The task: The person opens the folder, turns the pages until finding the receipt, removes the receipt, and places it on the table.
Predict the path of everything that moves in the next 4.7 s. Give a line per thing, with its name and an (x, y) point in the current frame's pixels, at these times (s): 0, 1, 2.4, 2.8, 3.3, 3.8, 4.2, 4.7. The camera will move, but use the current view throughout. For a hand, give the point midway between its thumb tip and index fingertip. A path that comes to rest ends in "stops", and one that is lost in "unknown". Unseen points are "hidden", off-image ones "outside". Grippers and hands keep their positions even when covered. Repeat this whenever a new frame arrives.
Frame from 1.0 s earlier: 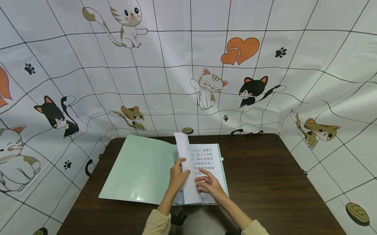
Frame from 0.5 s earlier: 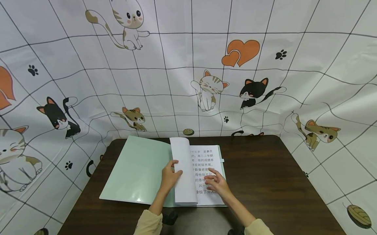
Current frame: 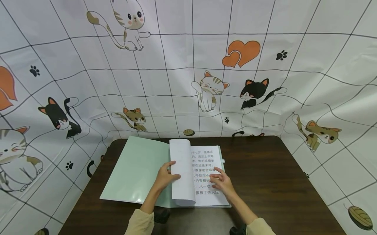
white paper page: (182, 172) (172, 171) (165, 175) stops
left hand: (176, 168) (160, 169) (146, 181) (151, 183) stops
right hand: (210, 172) (216, 166) (220, 153) (220, 151) (216, 150) stops

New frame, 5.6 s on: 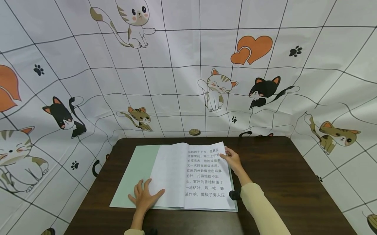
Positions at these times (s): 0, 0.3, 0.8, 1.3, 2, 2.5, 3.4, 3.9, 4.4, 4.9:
right hand: (220, 151) (220, 151) (220, 151) (221, 152) (216, 153) (216, 155) (216, 161) (215, 164) (214, 165) (211, 167)

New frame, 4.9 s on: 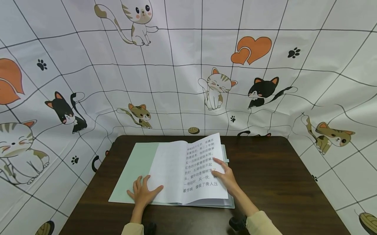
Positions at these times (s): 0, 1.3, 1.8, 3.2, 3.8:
white page with Chinese text: (204, 170) (202, 168) (199, 168) (193, 168) (190, 167)
right hand: (210, 164) (204, 166) (202, 166) (193, 178) (191, 182)

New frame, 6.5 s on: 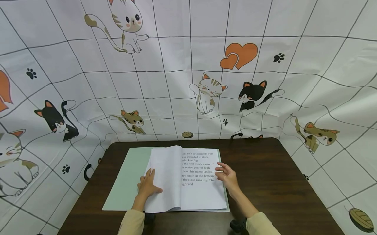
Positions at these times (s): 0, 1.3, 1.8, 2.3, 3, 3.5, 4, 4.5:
right hand: (214, 167) (218, 157) (219, 153) (216, 152) (214, 153) (212, 154) stops

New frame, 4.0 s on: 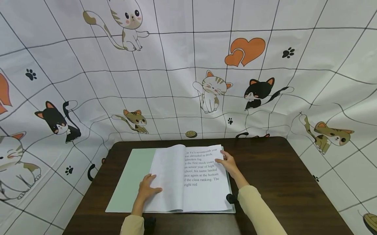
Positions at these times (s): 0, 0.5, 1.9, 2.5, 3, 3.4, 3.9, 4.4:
right hand: (216, 155) (215, 156) (212, 162) (211, 168) (211, 171) (212, 173) stops

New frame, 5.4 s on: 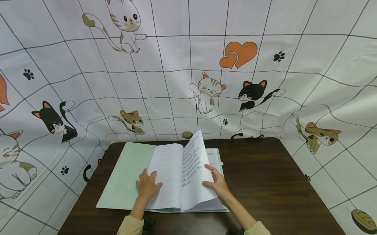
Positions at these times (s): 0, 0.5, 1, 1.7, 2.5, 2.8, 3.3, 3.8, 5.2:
white page with English text: (196, 172) (194, 172) (190, 173) (188, 174) (187, 172) (186, 173) (178, 175) (177, 177) (169, 178)
left hand: (157, 177) (172, 165) (187, 153) (189, 150) (183, 159) (182, 159) (170, 166) (171, 173) (162, 173)
right hand: (201, 173) (199, 175) (194, 178) (191, 182) (188, 189) (187, 190) (185, 193) (188, 192) (210, 171)

